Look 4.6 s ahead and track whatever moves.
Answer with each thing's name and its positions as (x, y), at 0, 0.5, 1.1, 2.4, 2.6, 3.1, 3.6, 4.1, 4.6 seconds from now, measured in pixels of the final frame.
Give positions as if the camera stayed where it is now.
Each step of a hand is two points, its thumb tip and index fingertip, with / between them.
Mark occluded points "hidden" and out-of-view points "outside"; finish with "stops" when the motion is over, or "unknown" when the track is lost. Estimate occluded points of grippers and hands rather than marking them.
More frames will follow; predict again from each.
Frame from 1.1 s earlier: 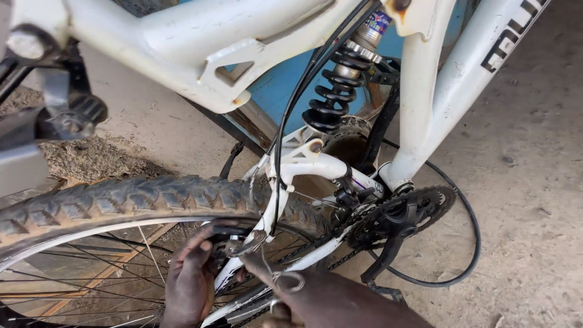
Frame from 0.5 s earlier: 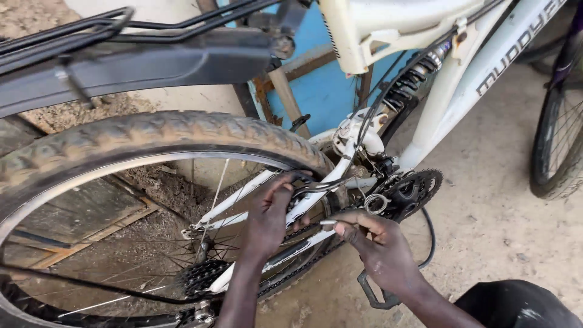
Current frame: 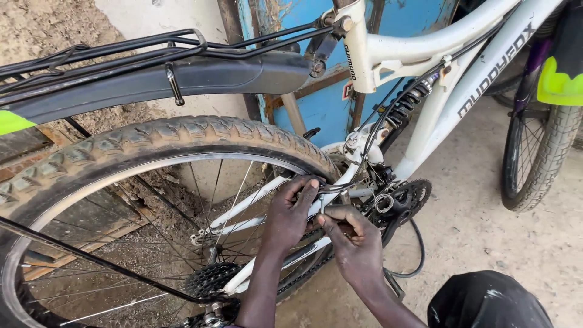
small metal hex key: (322, 207) (321, 207) (321, 209) (296, 242) (291, 248) (321, 230) (347, 213) (350, 204) (298, 226)
left hand: (316, 181)/(315, 178) (315, 181)/(311, 176) (312, 183)/(305, 175) (319, 199)/(324, 185) (310, 195)/(325, 186) (308, 182)/(307, 180) (315, 185)/(305, 183) (312, 185)/(306, 181) (313, 186)/(318, 192)
right hand: (319, 220)/(319, 218) (319, 215)/(315, 210) (346, 226)/(325, 204) (322, 214)/(300, 196) (320, 222)/(295, 197) (308, 241)/(303, 221) (350, 220)/(350, 208) (354, 210)/(366, 201) (312, 228)/(304, 218)

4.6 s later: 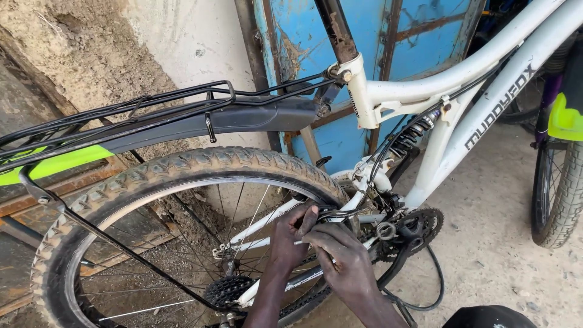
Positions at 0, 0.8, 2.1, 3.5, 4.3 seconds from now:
small metal hex key: (303, 241) (340, 242) stops
left hand: (319, 207)/(324, 213) (318, 208)/(313, 204) (319, 208)/(319, 205) (316, 208)/(317, 204) (316, 208)/(320, 209)
right hand: (316, 244)/(309, 235) (333, 225)/(330, 232) (330, 225)/(335, 224) stops

